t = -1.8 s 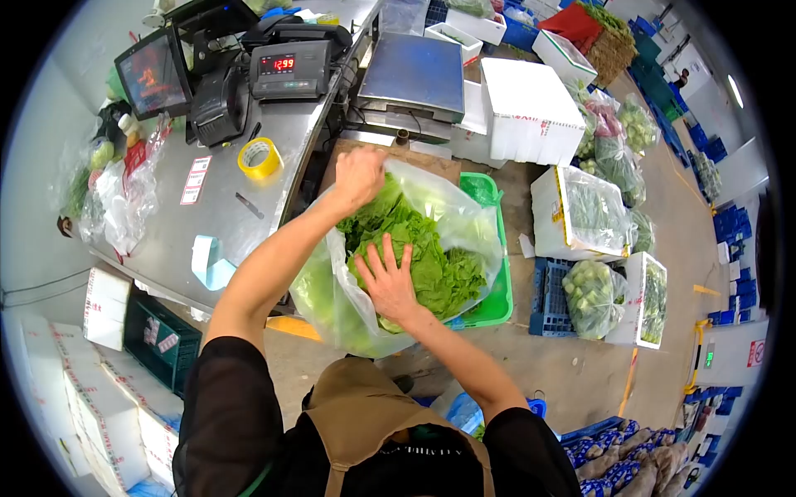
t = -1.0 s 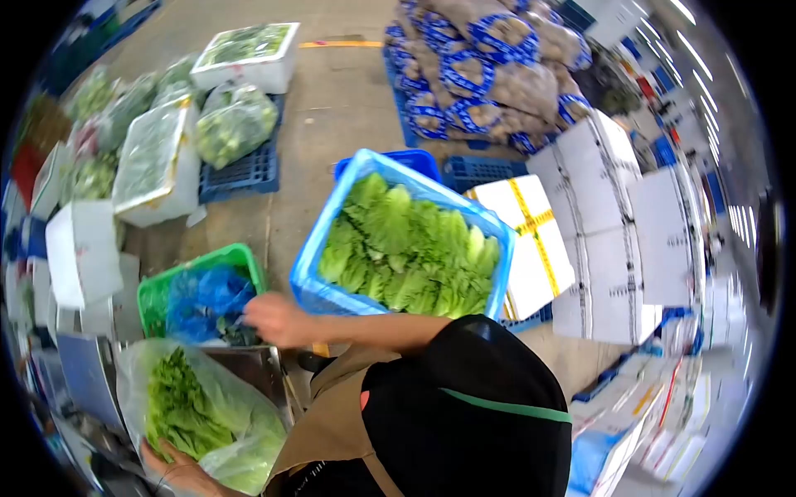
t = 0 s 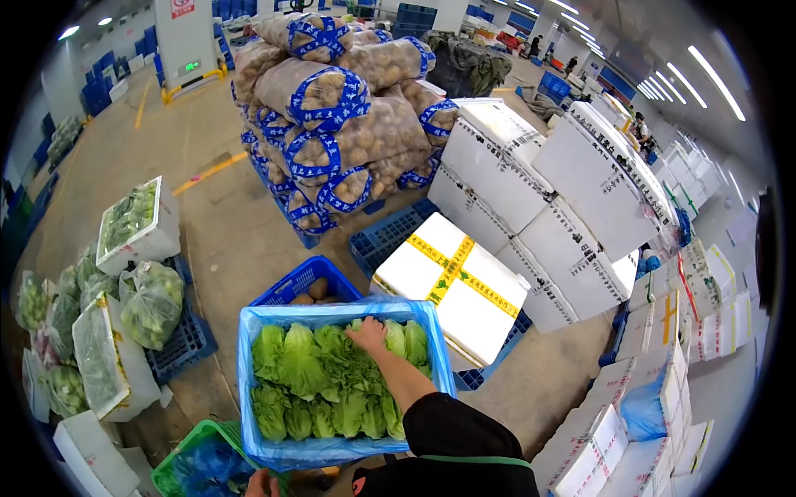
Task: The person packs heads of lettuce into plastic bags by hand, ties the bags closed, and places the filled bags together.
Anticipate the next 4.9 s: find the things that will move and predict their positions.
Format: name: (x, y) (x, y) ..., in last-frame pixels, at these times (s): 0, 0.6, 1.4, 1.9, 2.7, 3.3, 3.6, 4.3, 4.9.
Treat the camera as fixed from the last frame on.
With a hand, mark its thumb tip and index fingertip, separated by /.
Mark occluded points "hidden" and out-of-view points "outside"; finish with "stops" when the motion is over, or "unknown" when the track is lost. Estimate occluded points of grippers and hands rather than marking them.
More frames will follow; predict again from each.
head of green lettuce: (362, 349) (364, 354) (268, 429) (231, 489) outside outside hidden outside outside
left hand: (274, 480)/(264, 471) (279, 470)/(272, 461) (261, 423)/(257, 409) outside outside unknown
right hand: (347, 332)/(369, 322) (354, 346)/(370, 325) (286, 385)/(250, 375) (224, 458)/(215, 452) outside (136, 495)/outside unknown

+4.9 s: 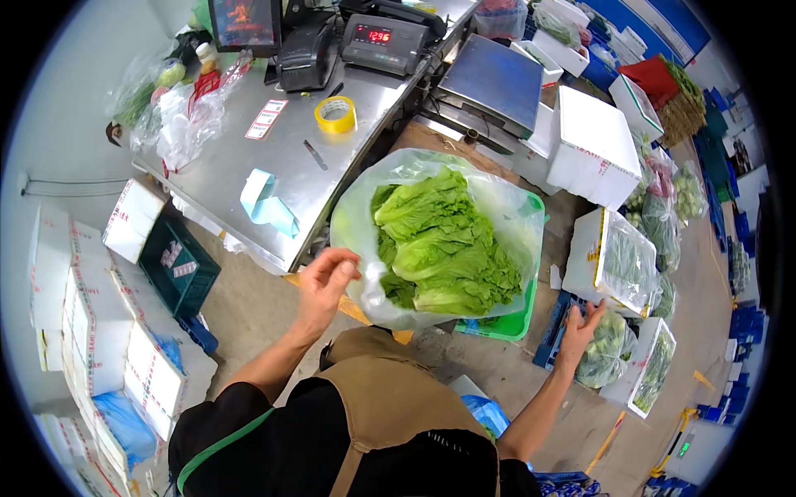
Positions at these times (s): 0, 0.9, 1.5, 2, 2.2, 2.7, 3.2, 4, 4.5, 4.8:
head of green lettuce: hidden (476, 474) (468, 466) (466, 471) (466, 469) (469, 493) (557, 435) (407, 262) (419, 279) (426, 302)
left hand: (352, 267)/(356, 259) (511, 459)/(512, 448) (503, 470)/(506, 464) (497, 451)/(503, 443) (495, 448)/(501, 442) (504, 452)/(510, 448) (423, 297)/(424, 265) (358, 300)/(358, 294) (380, 297)/(383, 289) (368, 302)/(376, 297)
right hand: (581, 307)/(591, 300) outside (486, 476)/(472, 483) (486, 482)/(471, 485) (482, 481)/(471, 485) outside (576, 459)/(599, 443) (352, 314)/(340, 303) (375, 285)/(365, 256) (466, 299)/(466, 293)

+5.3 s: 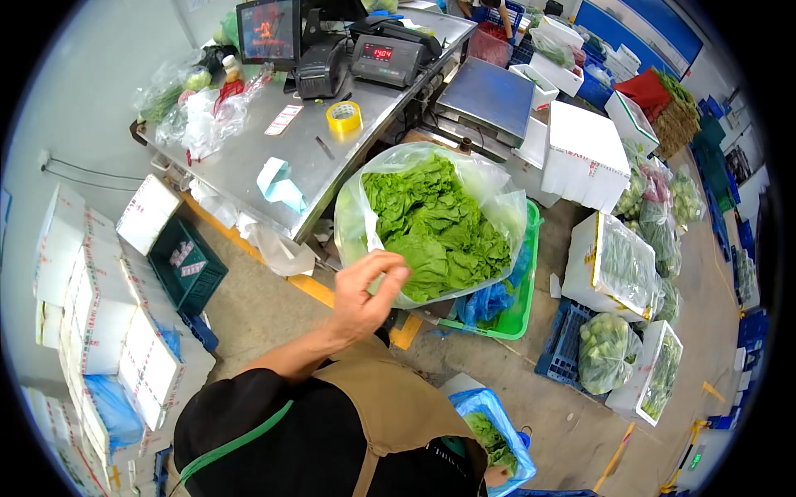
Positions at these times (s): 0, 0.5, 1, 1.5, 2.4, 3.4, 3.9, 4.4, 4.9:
large clear plastic bag: (429, 224) (429, 224) (429, 224) (429, 224) (446, 232) (430, 225) stops
head of green lettuce: hidden hidden (450, 474) (491, 466) (493, 291) hidden hidden hidden hidden
left hand: (398, 270)/(402, 269) (463, 352)/(460, 347) (475, 378)/(464, 377) (481, 381)/(477, 376) (535, 177)/(544, 179) (519, 189)/(536, 182) (532, 309)/(555, 309) (480, 414)/(501, 415) (459, 400)/(478, 393)
right hand: (517, 461)/(512, 467) (495, 471)/(497, 480) (459, 475)/(466, 489) (509, 458)/(509, 462) (515, 285)/(524, 259) (482, 318)/(496, 318) outside outside (480, 471)/(495, 489)

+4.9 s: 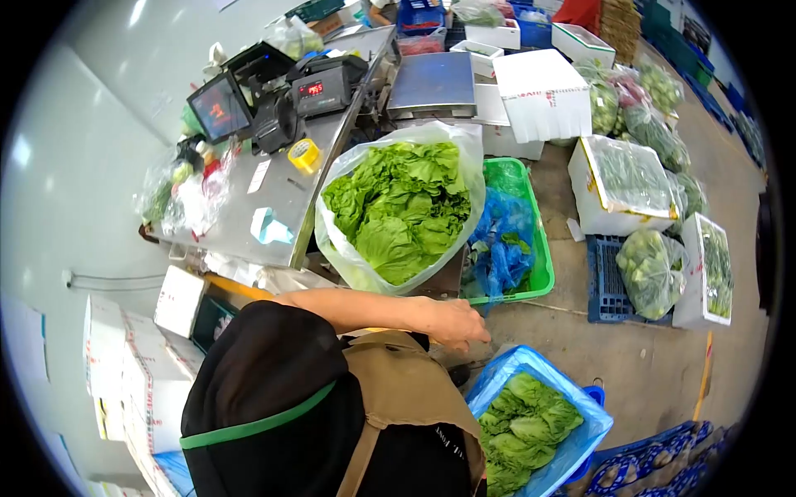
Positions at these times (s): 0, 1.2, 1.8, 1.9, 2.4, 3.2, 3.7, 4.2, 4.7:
large clear plastic bag: (398, 211) (377, 190) (330, 165) (352, 177) (377, 181) (397, 195) (406, 200) stops
head of green lettuce: hidden (382, 153) (377, 171) (377, 171) (377, 171) (377, 171) (368, 174) (445, 64) (536, 162)
head of green lettuce: hidden (406, 194) (403, 199) (403, 199) (403, 199) (403, 199) (403, 199) (405, 189) (422, 198)
left hand: (462, 353)/(483, 341) (301, 215)/(302, 202) (300, 201)/(291, 188) (305, 194)/(297, 181) (302, 198)/(293, 187) (306, 236)/(310, 239) (294, 222)/(282, 221) (375, 207)/(355, 183) (407, 214)/(387, 169)
right hand: (541, 437)/(567, 453) (391, 202)/(374, 197) (395, 138)/(391, 123) (423, 133)/(426, 121) (425, 128)/(435, 112) (454, 105)/(456, 100) (369, 177)/(353, 167) (460, 39)/(435, 39) (555, 147)/(536, 137)

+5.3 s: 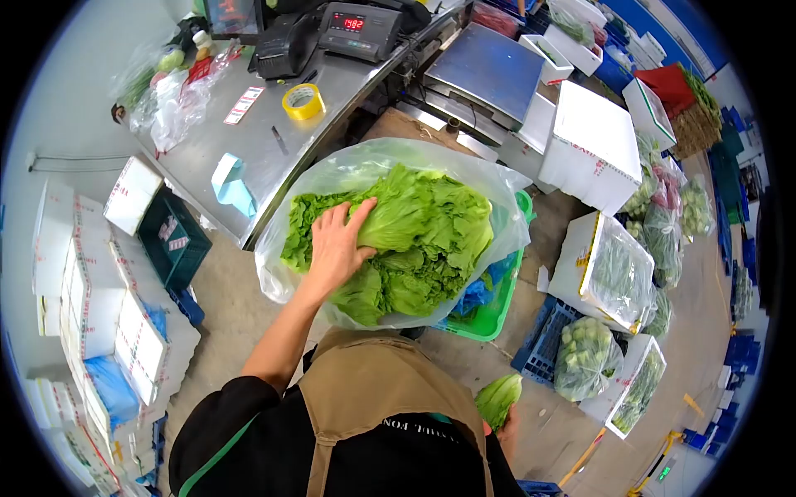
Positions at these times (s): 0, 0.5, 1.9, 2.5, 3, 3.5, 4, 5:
head of green lettuce: (498, 401) (486, 428) (340, 472) (329, 490) (329, 490) hidden hidden hidden
head of green lettuce: (396, 214) (386, 193) (411, 491) (411, 491) (411, 491) hidden hidden hidden
head of green lettuce: hidden hidden (350, 487) (350, 496) (378, 492) (428, 446) (464, 334) (446, 198)
left hand: (373, 253)/(372, 202) (367, 232)/(357, 177) (409, 444)/(426, 444) (416, 432)/(432, 434) outside (425, 467)/(446, 447) (430, 322)/(437, 315) (364, 263)/(352, 249)
right hand: (513, 404)/(499, 394) (503, 434)/(496, 423) (327, 467)/(339, 461) outside outside (466, 467)/(466, 442) (489, 336)/(510, 320) (409, 239)/(364, 192)

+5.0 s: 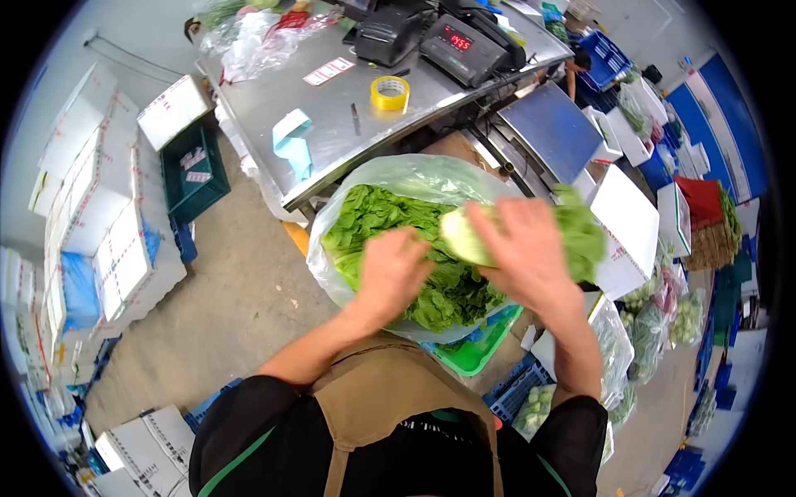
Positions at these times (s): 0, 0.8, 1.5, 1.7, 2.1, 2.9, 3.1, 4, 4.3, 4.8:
head of green lettuce: (522, 236) (444, 228) stops
outer lettuce leaf: hidden hidden hidden hidden hidden hidden hidden (435, 221) (419, 207) (384, 192)
left hand: (430, 265)/(426, 249) (277, 248)/(276, 245) (473, 301)/(475, 282) (477, 312)/(481, 299) (469, 358)/(474, 352) (492, 330)/(493, 325) (444, 247)/(443, 238) (410, 231)/(420, 215) (397, 213)/(400, 194) (373, 207)/(370, 192)
right hand: (487, 259)/(474, 205) (618, 246)/(615, 264) (475, 317)/(484, 305) (472, 320)/(478, 309) (514, 315)/(519, 311) (557, 319)/(561, 313) (530, 303)/(534, 297) (491, 252)/(495, 244) (496, 243)/(499, 236) (489, 241)/(498, 228)

